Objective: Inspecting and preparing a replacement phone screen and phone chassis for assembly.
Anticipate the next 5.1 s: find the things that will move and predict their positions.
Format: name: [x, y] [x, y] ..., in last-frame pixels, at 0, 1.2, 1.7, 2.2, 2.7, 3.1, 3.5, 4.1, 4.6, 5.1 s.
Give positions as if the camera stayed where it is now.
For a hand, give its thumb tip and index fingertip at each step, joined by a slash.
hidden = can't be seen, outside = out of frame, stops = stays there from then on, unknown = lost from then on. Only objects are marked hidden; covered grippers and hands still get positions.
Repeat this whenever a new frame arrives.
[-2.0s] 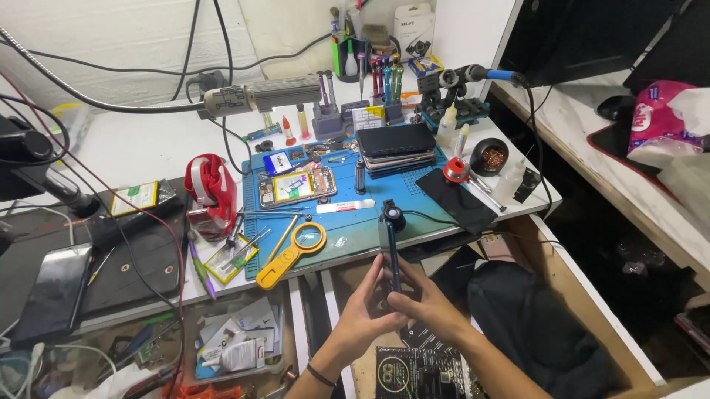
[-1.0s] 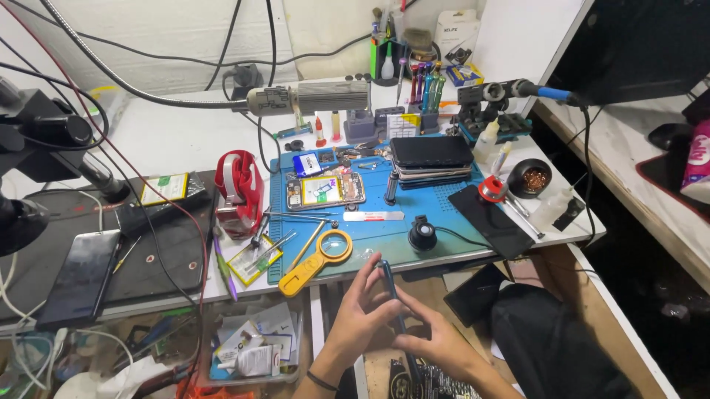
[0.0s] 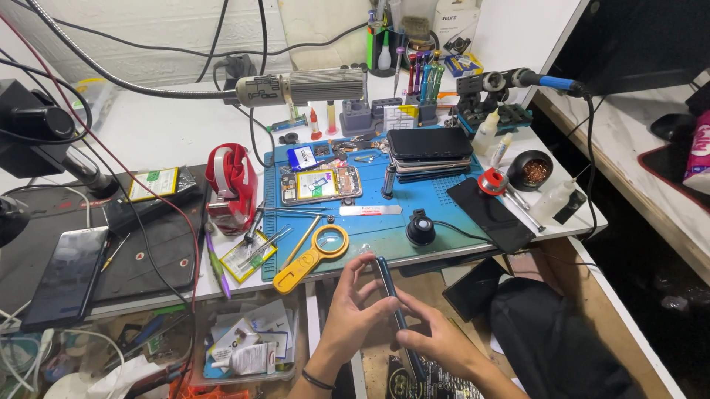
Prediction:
left hand: [396, 300]/[376, 258] [397, 297]/[368, 253] [397, 298]/[374, 255] [400, 303]/[379, 261] [402, 300]/[377, 257] [401, 299]/[373, 252] [388, 290]/[368, 253] [384, 290]/[383, 276] [385, 297]/[385, 303] [381, 285]/[387, 286]
right hand: [397, 329]/[391, 285] [399, 320]/[392, 277] [400, 317]/[397, 278] [400, 314]/[395, 274] [403, 311]/[393, 274] [400, 311]/[398, 271] [404, 313]/[392, 278] [414, 312]/[387, 290] [424, 302]/[379, 327] [424, 289]/[418, 256]

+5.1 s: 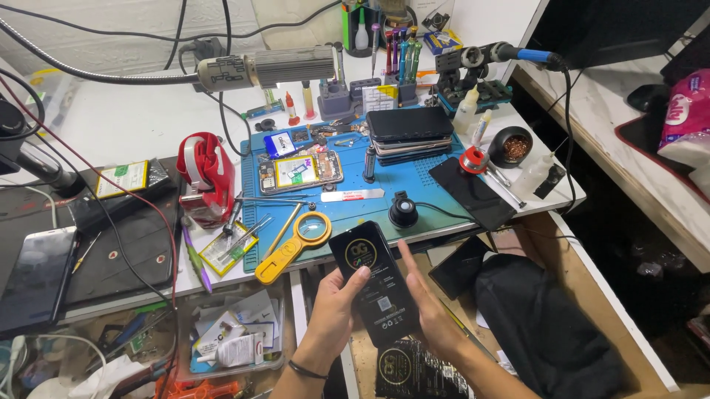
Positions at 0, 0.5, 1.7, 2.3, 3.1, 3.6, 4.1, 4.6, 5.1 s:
blue phone with black printed screen panel: [374, 284] [383, 294] [448, 260] [449, 260] [431, 279] [445, 265] [438, 272] [434, 274] [440, 273]
left hand: [366, 268]/[372, 270] [376, 274]/[388, 275] [416, 317]/[396, 339] [416, 316]/[398, 343] [407, 302]/[386, 334] [417, 315]/[397, 340] [413, 309]/[396, 334] [413, 306]/[397, 337] [433, 338]/[407, 357]
right hand: [408, 270]/[402, 237] [391, 285]/[377, 286] [472, 245]/[437, 246] [474, 246]/[435, 246] [451, 260]/[430, 261] [469, 252]/[442, 251] [458, 256]/[423, 262] [456, 257]/[415, 270] [459, 256]/[423, 250]

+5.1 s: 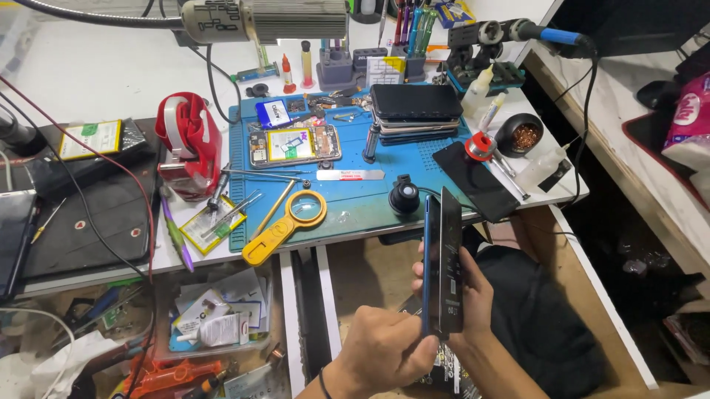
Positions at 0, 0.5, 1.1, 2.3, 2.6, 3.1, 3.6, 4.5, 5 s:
blue phone with black printed screen panel: [442, 266] [442, 250] [388, 282] [333, 261] [343, 263] [359, 275] [375, 288] [387, 306] [385, 308]
left hand: [431, 335]/[403, 352] [392, 282]/[398, 272] [386, 268]/[392, 265] [325, 258]/[338, 240] [332, 255]/[348, 245] [354, 265]/[361, 270] [371, 273]/[370, 275] [378, 282]/[405, 284] [379, 286]/[405, 287]
right hand: [461, 249]/[424, 241] [468, 238]/[445, 233] [414, 265]/[404, 227] [387, 299]/[408, 320] [402, 287]/[419, 309] [390, 288]/[410, 313] [404, 274]/[428, 296] [428, 277]/[395, 229] [430, 273]/[395, 237]

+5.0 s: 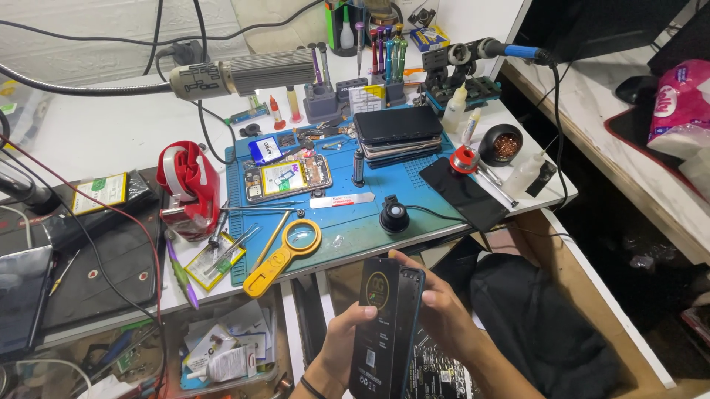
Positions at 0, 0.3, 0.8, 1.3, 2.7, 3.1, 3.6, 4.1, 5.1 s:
blue phone with black printed screen panel: [385, 329] [384, 329] [381, 330] [379, 327] [383, 328] [383, 329] [383, 327] [359, 305] [351, 295]
left hand: [377, 308]/[404, 307] [382, 315]/[397, 311] [385, 320]/[393, 324] [387, 313]/[392, 322] [376, 308]/[404, 308] [377, 308]/[404, 311] [375, 307]/[404, 307] [345, 284]/[373, 289] [339, 280]/[357, 282]
right hand: [422, 291]/[389, 258] [431, 280]/[434, 305] [426, 287]/[447, 308] [423, 282]/[444, 303] [416, 295]/[384, 266] [418, 293]/[385, 265] [413, 307]/[382, 264] [408, 293]/[377, 273] [393, 300]/[378, 329]

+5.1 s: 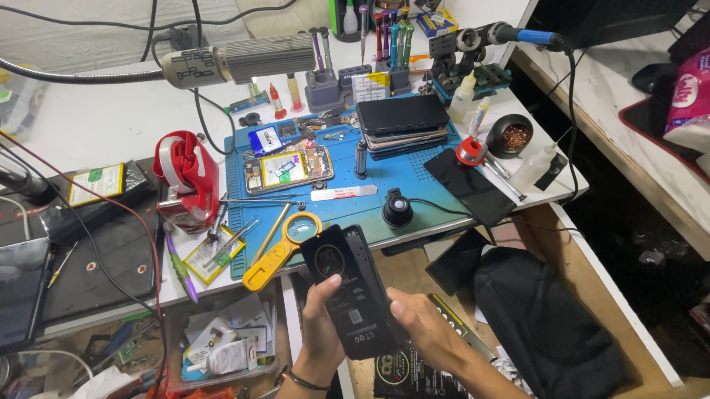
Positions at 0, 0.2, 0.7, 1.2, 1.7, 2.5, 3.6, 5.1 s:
blue phone with black printed screen panel: [349, 292] [334, 283] [324, 278] [338, 285] [340, 286] [354, 294] [384, 316] [375, 302]
left hand: [338, 277]/[356, 279] [316, 269]/[336, 261] [309, 273]/[316, 261] [327, 277]/[339, 266] [330, 276]/[341, 269] [348, 282]/[358, 290] [381, 302]/[391, 307] [372, 283]/[379, 287]
right hand: [393, 298]/[377, 326] [389, 317]/[404, 338] [385, 315]/[401, 340] [389, 312]/[415, 327] [384, 313]/[407, 333] [389, 306]/[408, 326] [413, 284]/[388, 281] [417, 279]/[393, 241]

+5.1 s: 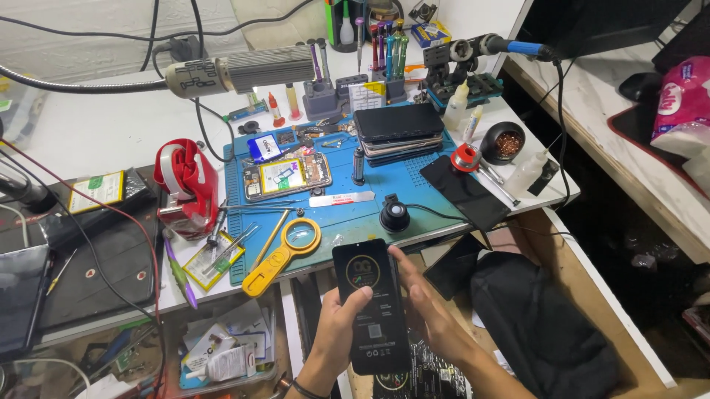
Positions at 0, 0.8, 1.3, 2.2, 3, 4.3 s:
blue phone with black printed screen panel: [372, 306] [413, 292] [414, 311] [417, 320] [441, 340] [440, 356]
left hand: [368, 287]/[376, 292] [349, 278]/[357, 277] [393, 307]/[373, 338] [366, 292]/[353, 326] [370, 319]/[359, 352] [387, 324]/[365, 343]
right hand: [413, 282]/[389, 245] [433, 264]/[391, 277] [438, 274]/[409, 284] [434, 289]/[417, 312] [451, 315]/[461, 342] [430, 330]/[421, 357]

